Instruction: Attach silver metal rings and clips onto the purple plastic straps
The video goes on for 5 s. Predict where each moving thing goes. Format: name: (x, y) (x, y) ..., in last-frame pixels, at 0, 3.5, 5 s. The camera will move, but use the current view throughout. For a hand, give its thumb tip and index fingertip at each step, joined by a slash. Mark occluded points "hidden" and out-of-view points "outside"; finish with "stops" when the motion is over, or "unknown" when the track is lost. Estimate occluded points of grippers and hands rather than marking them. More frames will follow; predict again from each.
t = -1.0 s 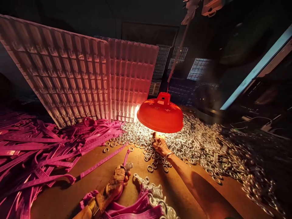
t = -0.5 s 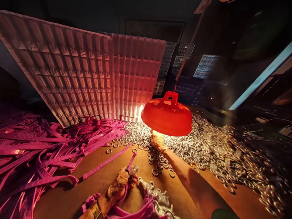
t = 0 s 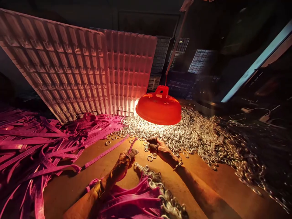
purple plastic strap: (131, 148) (139, 161) (156, 205)
small silver metal ring: (149, 144) (146, 150) hidden
left hand: (137, 151)/(138, 153) (146, 157)/(141, 163) outside
right hand: (149, 145)/(148, 141) (145, 149)/(147, 153) outside/(156, 202)

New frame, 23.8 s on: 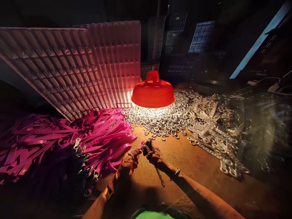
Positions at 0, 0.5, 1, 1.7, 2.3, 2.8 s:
purple plastic strap: (137, 152) (139, 155) (141, 159) (147, 196) (144, 180) (143, 187)

